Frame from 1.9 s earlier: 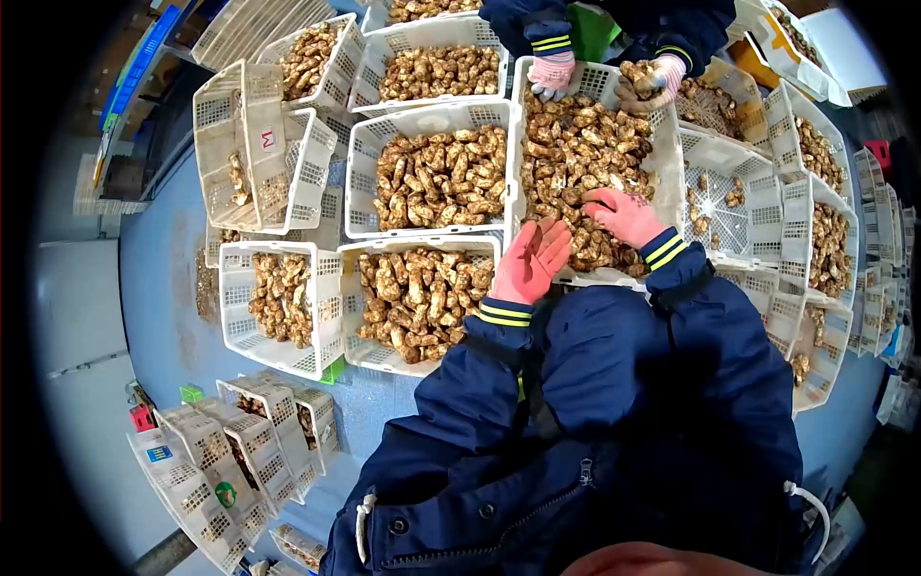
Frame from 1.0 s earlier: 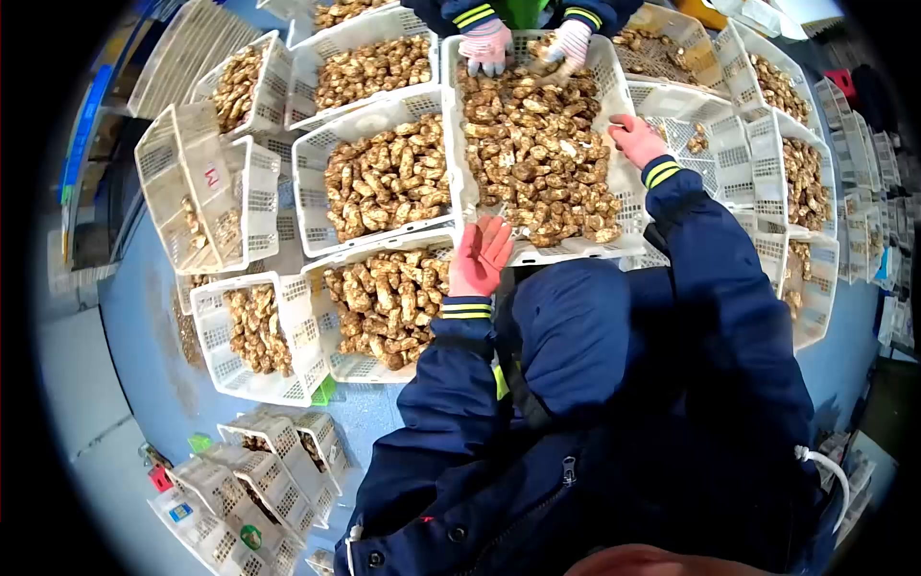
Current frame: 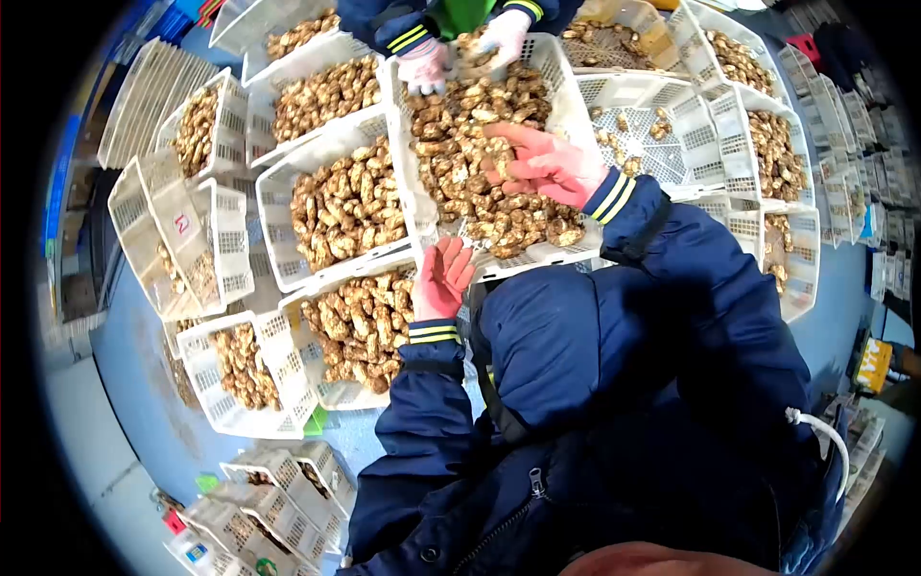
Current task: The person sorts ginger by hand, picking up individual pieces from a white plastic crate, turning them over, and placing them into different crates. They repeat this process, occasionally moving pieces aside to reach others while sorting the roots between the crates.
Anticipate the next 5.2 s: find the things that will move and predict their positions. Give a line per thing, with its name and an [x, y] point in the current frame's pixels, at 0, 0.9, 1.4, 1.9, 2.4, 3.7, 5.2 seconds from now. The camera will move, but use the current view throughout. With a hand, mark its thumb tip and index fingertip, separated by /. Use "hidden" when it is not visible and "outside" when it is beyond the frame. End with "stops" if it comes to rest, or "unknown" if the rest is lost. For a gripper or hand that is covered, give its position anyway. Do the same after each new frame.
brown ginger piece: [498, 158] [622, 75] hidden hidden hidden hidden hidden
small white-tipped ginger piece: hidden hidden [527, 154] [571, 133] [643, 164] hidden hidden
right hand: [521, 161]/[491, 130] [639, 87]/[637, 80] [534, 162]/[523, 135] [584, 134]/[566, 123] [642, 168]/[647, 158] [521, 183]/[522, 182] [533, 126]/[521, 115]

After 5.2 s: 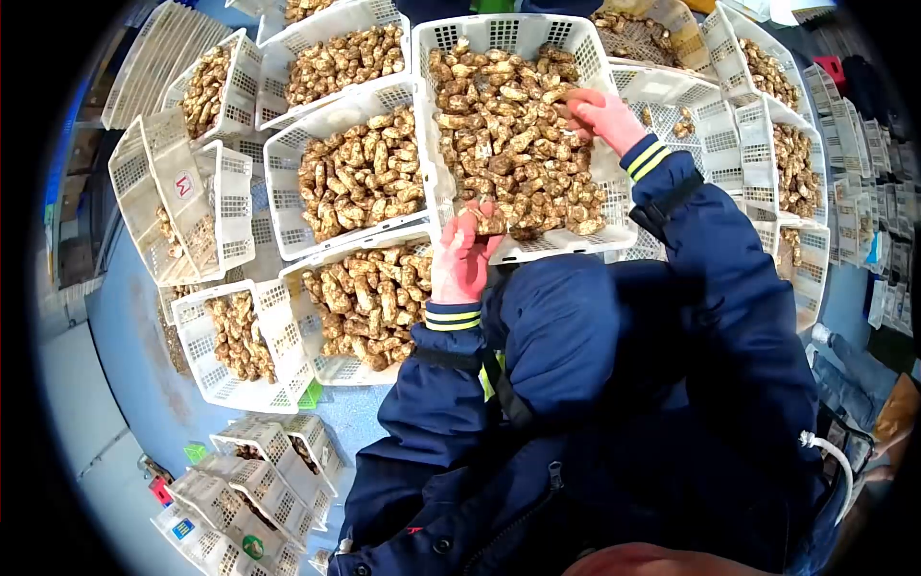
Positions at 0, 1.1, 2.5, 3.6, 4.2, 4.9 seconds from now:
tan ginger piece: [488, 223] [478, 209] [352, 213] hidden hidden hidden
left hand: [463, 216]/[474, 201] [484, 206]/[488, 203] [354, 213]/[352, 212] [286, 101]/[293, 87] [443, 216]/[458, 204] [463, 217]/[474, 208]
right hand: [570, 109]/[557, 96] [526, 133]/[508, 125] [415, 173]/[420, 161] [434, 176]/[428, 164] [566, 110]/[559, 106] [560, 113]/[557, 102]

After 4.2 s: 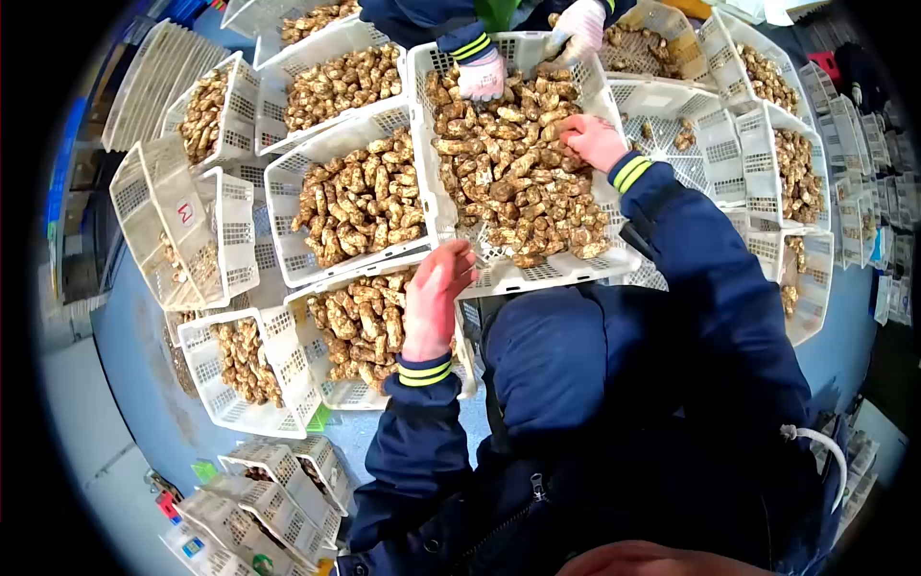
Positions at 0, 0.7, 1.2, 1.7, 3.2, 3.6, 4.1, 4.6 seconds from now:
long knobby ginger piece: hidden [550, 144] [426, 271] [435, 279] [447, 276] hidden hidden hidden
small brown ginger piece: hidden hidden hidden hidden hidden [528, 177] [457, 245] [479, 249]
left hand: [443, 252]/[458, 238] [463, 254]/[474, 242] [432, 269]/[454, 244] [430, 283]/[448, 270] [435, 273]/[456, 262] [411, 253]/[433, 237] [451, 247]/[463, 223] [454, 250]/[478, 234]
right hand: [566, 133]/[559, 129] [560, 136]/[557, 124] [495, 281]/[477, 244] [562, 159]/[544, 142] [547, 150]/[541, 150] [532, 184]/[528, 173] [488, 247]/[464, 232] [484, 260]/[468, 233]

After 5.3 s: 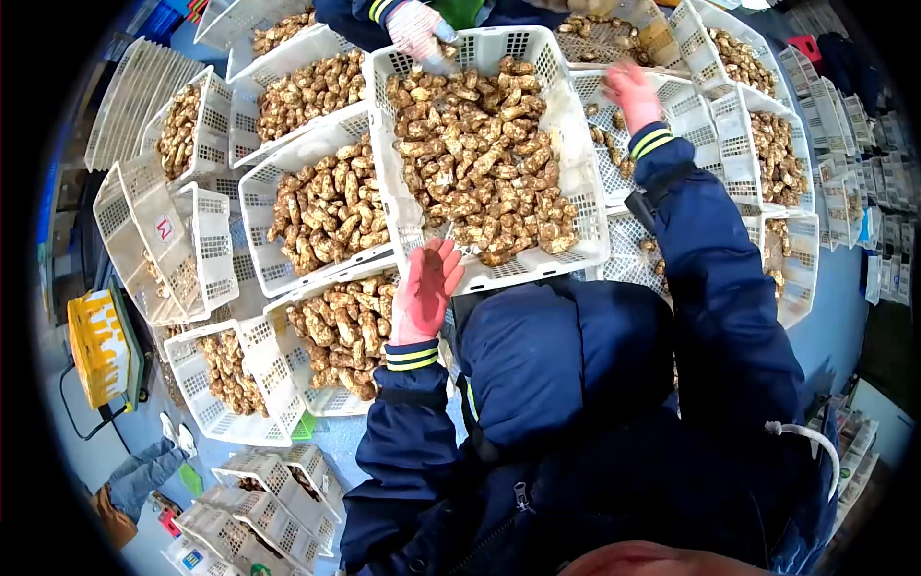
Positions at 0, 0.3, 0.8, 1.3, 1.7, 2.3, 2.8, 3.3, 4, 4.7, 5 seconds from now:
thick pale ginger piece: hidden hidden [470, 186] [450, 209] [431, 254] [423, 264] [426, 281] hidden hidden hidden hidden
small white-tipped ginger piece: hidden hidden hidden hidden [422, 201] [427, 206] [514, 135] hidden hidden hidden hidden
left hand: [413, 251]/[440, 238] [417, 251]/[444, 239] [426, 248]/[454, 234] [400, 249]/[428, 224] [393, 252]/[416, 232] [378, 259]/[401, 238] [390, 266]/[413, 250] [374, 267]/[394, 245] [349, 315]/[363, 295] [373, 287]/[388, 269] [378, 283]/[394, 266]
right hand: [611, 70]/[612, 55] [482, 160]/[468, 141] [478, 181]/[447, 148] [448, 208]/[424, 178] [450, 226]/[431, 200] [454, 217]/[429, 203] [518, 128]/[507, 123] [491, 130]/[480, 122] [553, 172]/[551, 164] [539, 168]/[540, 158] [535, 177]/[538, 177]

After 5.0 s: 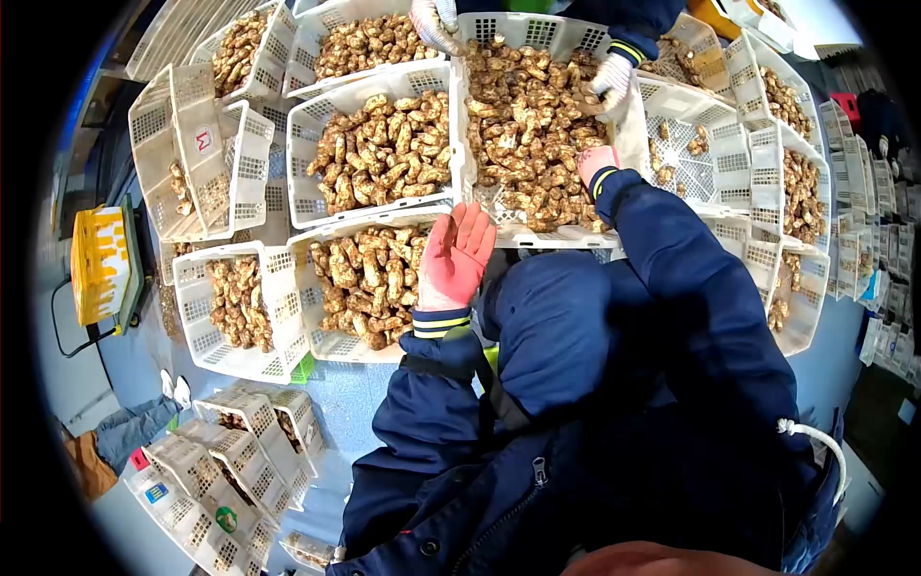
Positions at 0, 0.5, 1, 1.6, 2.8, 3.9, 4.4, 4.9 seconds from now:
slender brown ginger piece: hidden [526, 175] [451, 202] hidden hidden hidden hidden hidden
tan ginger piece: hidden hidden [499, 146] [528, 137] [701, 81] hidden hidden hidden
bulbous ginger piece: hidden hidden hidden hidden hidden [520, 206] [510, 194] [483, 189]
left hand: [441, 216]/[459, 203] [463, 203]/[478, 187] [446, 201]/[464, 189] [476, 184]/[506, 174] [478, 199]/[500, 192] [508, 188]/[524, 187] [512, 197]/[516, 199] [455, 183]/[475, 166]
right hand: [589, 161]/[590, 161] [529, 157]/[517, 162] [515, 155]/[501, 141] [544, 150]/[519, 115] [687, 85]/[691, 77] [552, 129]/[525, 121] [551, 139]/[531, 135] [517, 187]/[487, 159]

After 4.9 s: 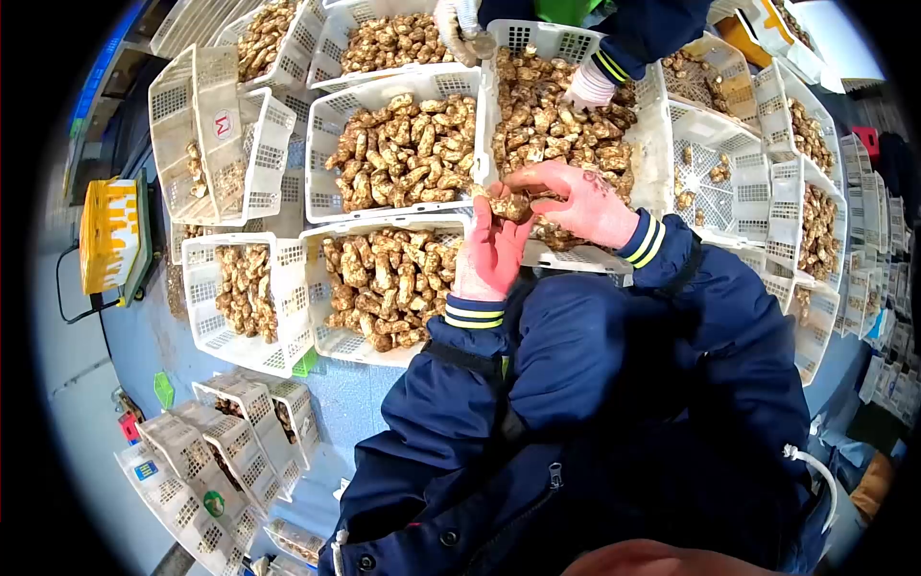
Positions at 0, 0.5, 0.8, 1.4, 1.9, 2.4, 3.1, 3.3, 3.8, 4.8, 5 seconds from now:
bulbous ginger piece: [507, 206] [507, 259] hidden hidden hidden hidden hidden hidden hidden hidden hidden
short brown ginger piece: hidden hidden hidden hidden [577, 152] [519, 261] hidden hidden hidden hidden hidden
pale yellowish ginger piece: hidden hidden hidden hidden hidden [559, 136] [587, 143] [616, 151] [728, 206] hidden hidden
left hand: [478, 197]/[500, 181] [487, 239]/[508, 240] [373, 114]/[408, 102] [512, 196]/[529, 189] [518, 211]/[532, 206] [511, 229]/[525, 233] [408, 122]/[441, 116] [470, 168]/[501, 162] [477, 191]/[504, 185] [496, 205]/[519, 197] [501, 203]/[520, 196]
right hand: [542, 208]/[514, 177] [632, 137]/[624, 133] [612, 158]/[611, 153] [610, 153]/[600, 139] [574, 161]/[583, 154] [557, 135]/[557, 124] [596, 143]/[571, 124] [617, 166]/[594, 127] [743, 196]/[737, 184] [592, 209]/[583, 188] [584, 197]/[567, 159]

